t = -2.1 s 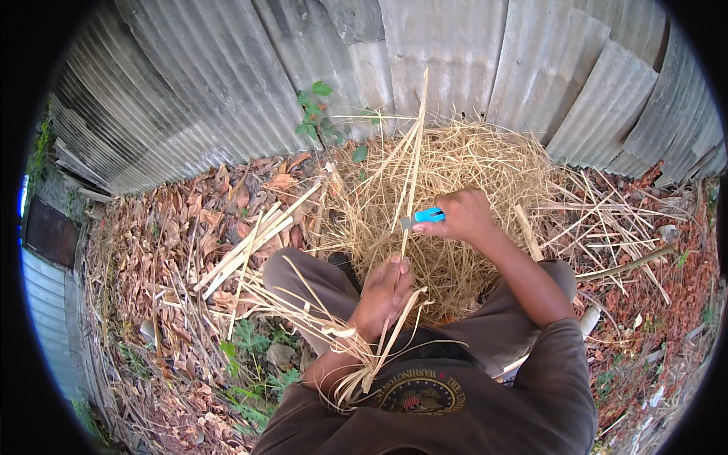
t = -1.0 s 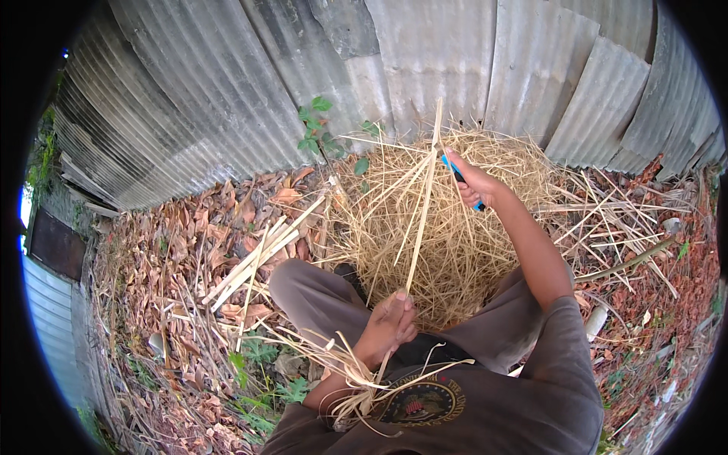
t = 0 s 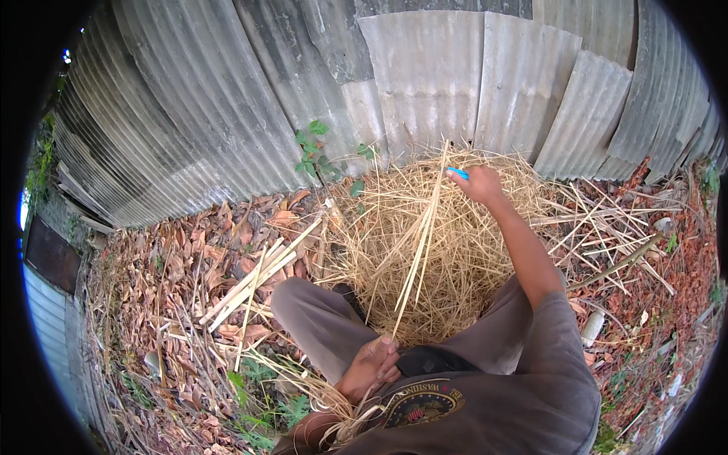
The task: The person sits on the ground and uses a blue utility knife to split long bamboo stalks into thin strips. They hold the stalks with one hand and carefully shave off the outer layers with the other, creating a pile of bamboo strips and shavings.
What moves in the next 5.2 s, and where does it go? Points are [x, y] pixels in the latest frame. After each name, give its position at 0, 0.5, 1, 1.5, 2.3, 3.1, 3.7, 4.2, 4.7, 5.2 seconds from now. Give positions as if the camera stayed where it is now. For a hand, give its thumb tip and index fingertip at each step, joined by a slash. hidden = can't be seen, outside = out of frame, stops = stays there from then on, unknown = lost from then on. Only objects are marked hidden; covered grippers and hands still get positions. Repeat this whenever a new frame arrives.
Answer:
blue utility knife: [461, 174] [470, 171] [477, 162] [530, 177] [414, 244] [410, 218] [402, 242] [409, 234] [411, 231] [411, 238]
long bamboo strip with frayed ends: [413, 275] [422, 284] [425, 287] [381, 299] [387, 226] [390, 240] [383, 238] [388, 233] [393, 251] [391, 237]
left hand: [386, 337]/[393, 352] [393, 348]/[399, 365] [392, 358]/[396, 375] [368, 338]/[373, 349] [386, 263]/[394, 275] [390, 254]/[400, 267] [383, 263]/[392, 273] [387, 267]/[395, 278] [392, 264]/[401, 277] [394, 272]/[402, 284]
right hand: [447, 174]/[470, 186] [457, 175]/[478, 177] [465, 164]/[486, 170] [516, 157]/[531, 175] [397, 262]/[429, 243] [398, 237]/[421, 213] [394, 256]/[410, 238] [394, 248]/[422, 232] [401, 251]/[416, 225] [398, 249]/[421, 234]

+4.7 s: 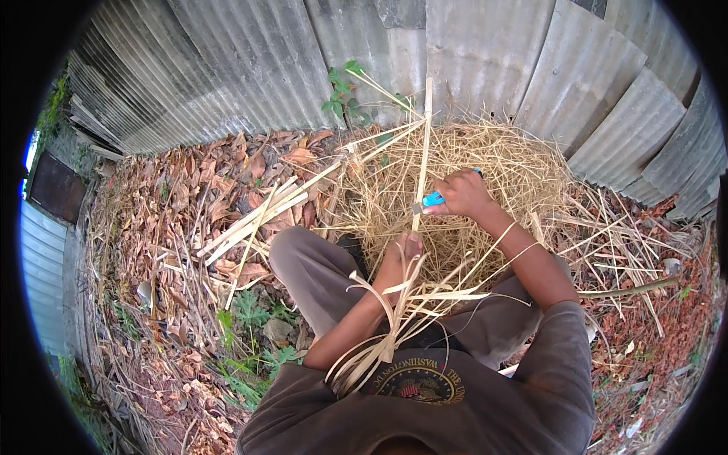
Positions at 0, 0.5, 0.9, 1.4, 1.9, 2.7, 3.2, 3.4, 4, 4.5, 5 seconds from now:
blue utility knife: [439, 197] [440, 205] [442, 206] [448, 219] [447, 216] [446, 208] [439, 200] [449, 201] [443, 203] [444, 201] [448, 192]
long bamboo strip with frayed ends: [417, 215] [419, 200] [416, 198] [410, 202] [412, 203] [422, 222] [420, 200] [425, 210] [421, 217] [422, 222] [425, 216]
left hand: [415, 229]/[421, 246] [416, 239]/[421, 254] [411, 246]/[417, 259] [405, 240]/[415, 255] [407, 240]/[418, 253] [412, 249]/[417, 264] [420, 238]/[425, 252] [416, 251]/[418, 266] [415, 257]/[421, 271] stops
right hand: [424, 216]/[445, 191] [424, 214]/[450, 203] [422, 226]/[451, 201] [424, 241]/[454, 209] [424, 236]/[456, 209] [434, 227]/[454, 199] [425, 210]/[453, 206] [433, 220]/[462, 197] [428, 216]/[453, 200] [429, 214]/[456, 199] [431, 206]/[459, 189]

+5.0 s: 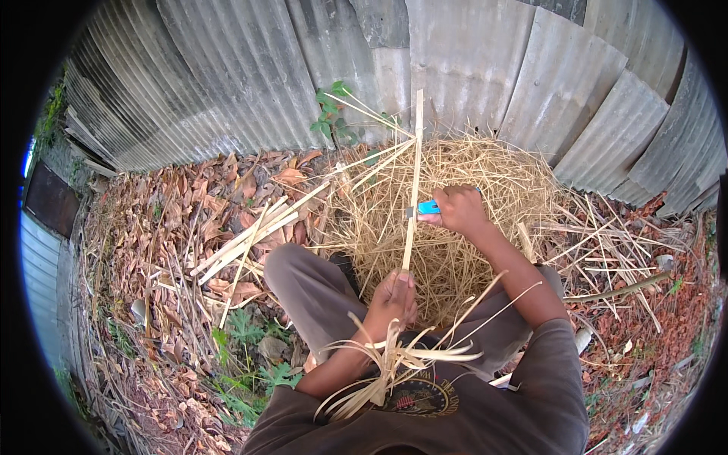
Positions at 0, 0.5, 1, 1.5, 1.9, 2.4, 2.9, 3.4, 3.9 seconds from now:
long bamboo strip with frayed ends: [411, 231] [412, 233] [413, 233] [417, 232] [412, 243] [416, 240] [414, 247] stops
left hand: [404, 274]/[413, 286] [405, 279]/[413, 291] [403, 279]/[413, 291] [407, 282]/[416, 294] [409, 284]/[416, 296] [410, 283]/[417, 297] [411, 281]/[418, 295] [404, 289]/[412, 302] [401, 294]/[410, 307]
right hand: [417, 221]/[444, 204] [420, 218]/[446, 203] [422, 213]/[446, 197] [427, 207]/[452, 196] [423, 205]/[430, 224] [424, 206]/[447, 196] [428, 207]/[447, 200] [429, 206]/[450, 195] [429, 203]/[453, 197]

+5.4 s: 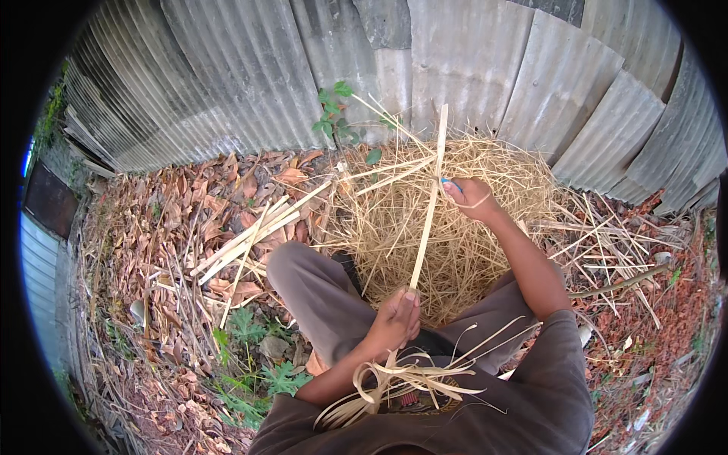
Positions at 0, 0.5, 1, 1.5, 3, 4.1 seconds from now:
blue utility knife: [448, 182] [451, 178] [459, 177] [462, 179] [482, 155] [424, 243]
long bamboo strip with frayed ends: [422, 248] [422, 246] [426, 239] [431, 240] [436, 240] [407, 225]
left hand: [413, 291]/[420, 305] [413, 293]/[420, 307] [412, 294]/[419, 309] [416, 297]/[423, 311] [413, 301]/[416, 317] [404, 266]/[408, 272]
right hand: [442, 185]/[461, 196] [445, 177]/[459, 193] [445, 175]/[459, 190] [455, 163]/[463, 188] [470, 154]/[479, 163] [410, 258]/[438, 240]

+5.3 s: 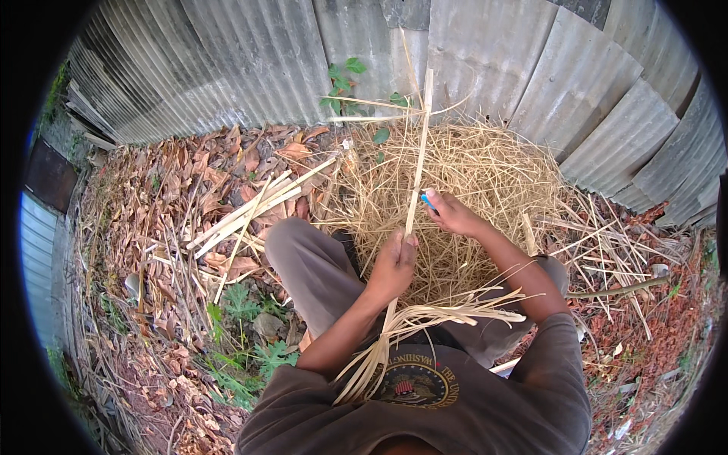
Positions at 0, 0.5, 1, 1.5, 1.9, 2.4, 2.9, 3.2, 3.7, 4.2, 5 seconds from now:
blue utility knife: [429, 202] [432, 205] [440, 199] [431, 210] [435, 199] [437, 195] [426, 213] [432, 192] [438, 200] [487, 166] [441, 194]
long bamboo strip with frayed ends: [411, 218] [399, 204] [411, 198] [413, 200] [414, 215] [413, 224] [404, 209] [408, 204] [417, 222] [358, 230] [421, 224]
left hand: [413, 239]/[415, 246] [395, 241]/[397, 241] [404, 247]/[408, 248] [407, 252]/[410, 251] [411, 257]/[412, 257] [407, 252]/[411, 256] [401, 254]/[403, 251] [404, 256]/[401, 251] [409, 262]/[411, 261] [357, 272]/[363, 273] [414, 267]/[416, 266]
right hand: [423, 198]/[435, 219] [414, 204]/[434, 219] [425, 209]/[448, 207] [414, 227]/[445, 212] [420, 217]/[444, 193] [428, 211]/[441, 184] [420, 194]/[434, 222] [416, 201]/[444, 194] [425, 214]/[449, 195] [477, 164]/[492, 174] [428, 209]/[454, 192]

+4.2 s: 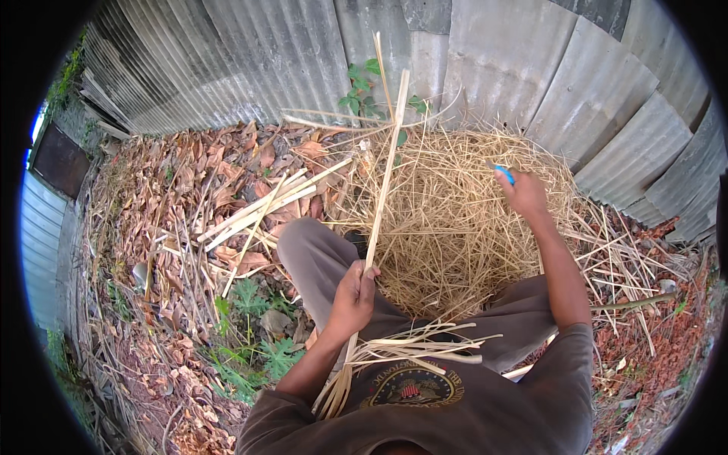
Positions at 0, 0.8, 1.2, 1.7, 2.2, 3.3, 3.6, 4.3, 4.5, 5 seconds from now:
blue utility knife: [505, 174] [459, 199] [472, 190] [473, 184] [464, 181] [466, 183] [476, 166] [488, 179] [475, 189] [437, 233]
long bamboo strip with frayed ends: [375, 232] [438, 229] [446, 238] [444, 240] [435, 227] [435, 232] [440, 234] [442, 230] [431, 234] [419, 219]
left hand: [372, 273]/[377, 275] [429, 271]/[431, 271] [434, 279]/[435, 273] [431, 290]/[431, 285] [422, 285]/[423, 285] [422, 297]/[422, 293] [420, 303]/[420, 299] [418, 293]/[422, 293] [415, 285]/[422, 288] [413, 266]/[420, 268]
right hand: [496, 171]/[510, 182] [445, 214]/[472, 199] [457, 203]/[478, 187] [459, 196]/[480, 184] [451, 190]/[477, 189] [462, 164]/[470, 195] [462, 170]/[487, 172] [490, 148]/[494, 187] [459, 182]/[475, 206] [421, 245]/[452, 232]

